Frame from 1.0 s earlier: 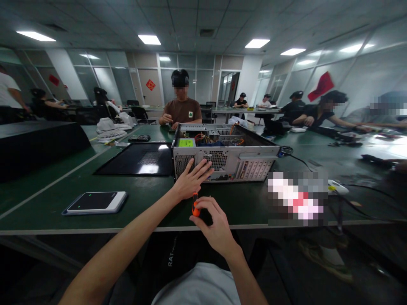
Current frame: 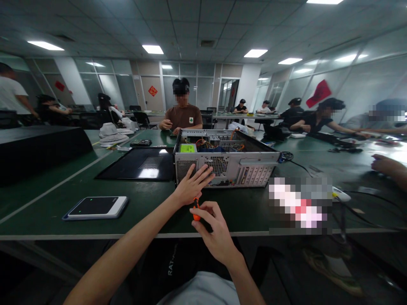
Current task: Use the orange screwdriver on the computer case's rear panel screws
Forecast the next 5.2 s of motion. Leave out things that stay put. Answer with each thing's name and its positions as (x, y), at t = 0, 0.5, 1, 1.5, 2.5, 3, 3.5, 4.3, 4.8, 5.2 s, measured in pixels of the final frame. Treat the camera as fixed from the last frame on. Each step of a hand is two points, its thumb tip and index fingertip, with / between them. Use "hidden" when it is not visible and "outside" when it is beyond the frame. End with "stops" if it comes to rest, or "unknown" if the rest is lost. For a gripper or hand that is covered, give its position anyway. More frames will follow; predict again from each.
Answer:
orange and black screwdriver: (196, 213) (195, 215) (199, 210) (218, 199) (222, 188) (228, 188) (234, 187) (241, 183) (238, 185) (232, 185)
small metal screw: hidden hidden hidden hidden (194, 192) (194, 192) (199, 197) (203, 183) (201, 178) (199, 178)
left hand: (199, 189)/(214, 175) (199, 190)/(214, 175) (200, 189)/(215, 175) (199, 191)/(214, 175) (187, 191)/(185, 193) (191, 194)/(189, 195) (197, 197)/(197, 197) (199, 185)/(203, 184) (197, 181)/(202, 180) (198, 181)/(197, 179)
right hand: (194, 222)/(190, 211) (191, 225)/(189, 215) (201, 215)/(193, 207) (231, 201)/(224, 195) (235, 192)/(232, 186) (241, 191)/(238, 185) (247, 194)/(244, 188) (269, 192)/(260, 184) (266, 193)/(257, 185) (259, 191)/(251, 184)

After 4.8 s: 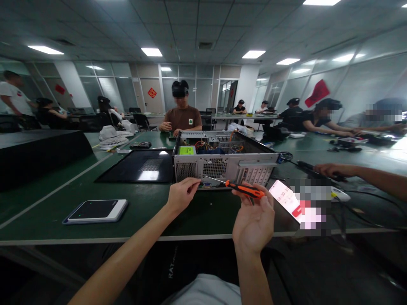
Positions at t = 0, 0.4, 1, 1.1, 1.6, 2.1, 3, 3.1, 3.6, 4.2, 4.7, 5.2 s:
orange and black screwdriver: (237, 187) (231, 188) (228, 188) (229, 188) (227, 187) (227, 188) (224, 191) (223, 191) (219, 192) (193, 189) (173, 184) (171, 186)
small metal screw: (200, 180) (199, 181) (198, 181) (198, 181) (197, 181) (197, 181) (197, 181) (197, 181) (195, 180) (183, 167) hidden hidden
left hand: (197, 184)/(201, 182) (197, 183)/(196, 181) (197, 183)/(194, 175) (197, 183)/(194, 174) (196, 183)/(195, 173) (196, 183)/(194, 171) (196, 184)/(194, 170) (196, 183)/(193, 170) (195, 182)/(193, 170) (182, 170)/(185, 167) (179, 165)/(170, 151) (167, 164)/(169, 157)
right hand: (265, 196)/(256, 187) (258, 194)/(250, 187) (251, 193)/(243, 186) (252, 193)/(245, 186) (250, 193)/(243, 186) (250, 192)/(243, 187) (243, 192)/(240, 190) (242, 192)/(239, 191) (235, 192)/(232, 198) (189, 201)/(193, 188) (159, 197)/(167, 185) (157, 197)/(159, 182)

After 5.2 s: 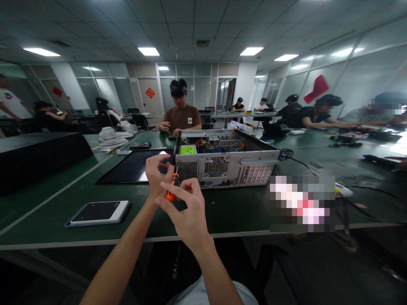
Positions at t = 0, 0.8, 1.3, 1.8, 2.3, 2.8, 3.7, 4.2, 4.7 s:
orange and black screwdriver: (173, 186) (179, 188) (174, 187) (177, 187) (172, 187) (179, 188) (175, 185) (175, 186) (221, 185)
left hand: (168, 164)/(169, 157) (201, 151)/(195, 148) (201, 152)/(194, 147) (201, 152)/(194, 147) (201, 152)/(194, 148) (201, 152)/(194, 147) (202, 152)/(195, 148) (200, 152)/(194, 147) (195, 145)/(192, 144)
right hand: (159, 197)/(161, 183) (169, 199)/(170, 185) (166, 199)/(166, 184) (169, 198)/(171, 185) (164, 201)/(168, 188) (166, 195)/(178, 187) (180, 190)/(173, 182) (172, 199)/(173, 186) (232, 184)/(231, 179)

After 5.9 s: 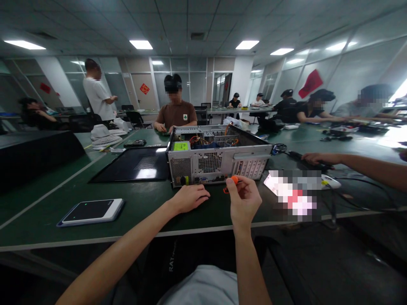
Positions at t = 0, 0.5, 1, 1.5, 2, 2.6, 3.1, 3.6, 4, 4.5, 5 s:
orange and black screwdriver: (230, 185) (237, 188) (234, 185) (229, 185) (226, 185) (219, 189) (192, 216) stops
small metal screw: hidden (205, 187) (205, 188) (205, 187) (204, 185) (196, 178) (192, 188) (193, 190) hidden hidden hidden
left hand: (207, 198)/(210, 197) (206, 187)/(206, 191) (206, 183)/(204, 191) (207, 183)/(204, 192) (205, 182)/(202, 189) (197, 173)/(195, 180) (194, 184)/(194, 188) (194, 191)/(193, 191) (193, 190)/(192, 189) (194, 190)/(191, 188) (194, 193)/(192, 189)
right hand: (230, 178)/(234, 179) (253, 178)/(253, 185) (251, 180)/(252, 185) (243, 181)/(245, 183) (237, 182)/(240, 182) (228, 194)/(231, 190) (187, 235)/(187, 221) (187, 236)/(187, 222) (189, 232)/(187, 220) stops

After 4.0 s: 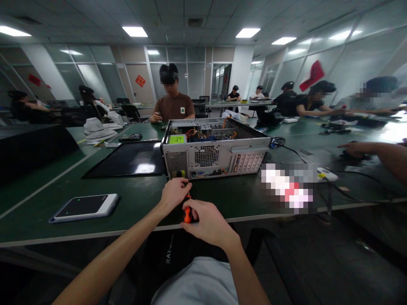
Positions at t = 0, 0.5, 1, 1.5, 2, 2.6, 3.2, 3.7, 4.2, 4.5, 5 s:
orange and black screwdriver: (188, 210) (189, 209) (189, 209) (190, 208) (193, 208) (190, 206) (189, 206) (189, 207) (194, 204) stops
left hand: (190, 184)/(189, 183) (190, 184)/(188, 183) (191, 187)/(189, 183) (180, 158)/(180, 158) (190, 137)/(182, 132) (192, 141)/(184, 135) stops
right hand: (185, 225)/(183, 214) (185, 225)/(185, 211) (185, 224)/(185, 211) (184, 220)/(187, 210) (191, 218)/(187, 210) (184, 219)/(185, 205) (182, 220)/(186, 208) (186, 219)/(185, 208) (191, 203)/(189, 200) (184, 208)/(186, 204) (185, 210)/(186, 204)

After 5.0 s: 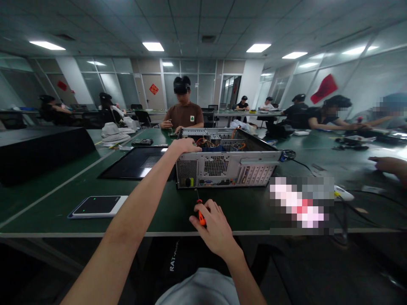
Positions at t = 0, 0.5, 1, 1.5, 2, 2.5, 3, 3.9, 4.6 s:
orange and black screwdriver: (201, 213) (197, 214) (199, 214) (199, 214) (201, 206) (202, 203) (199, 211) (210, 197) (207, 186)
right hand: (193, 218)/(194, 212) (190, 225)/(189, 210) (194, 218)/(197, 214) (193, 214)/(193, 211) (197, 211)/(198, 200) (203, 207)/(199, 202) (198, 203)/(199, 199) (208, 184)/(206, 183) (206, 174)/(206, 173)

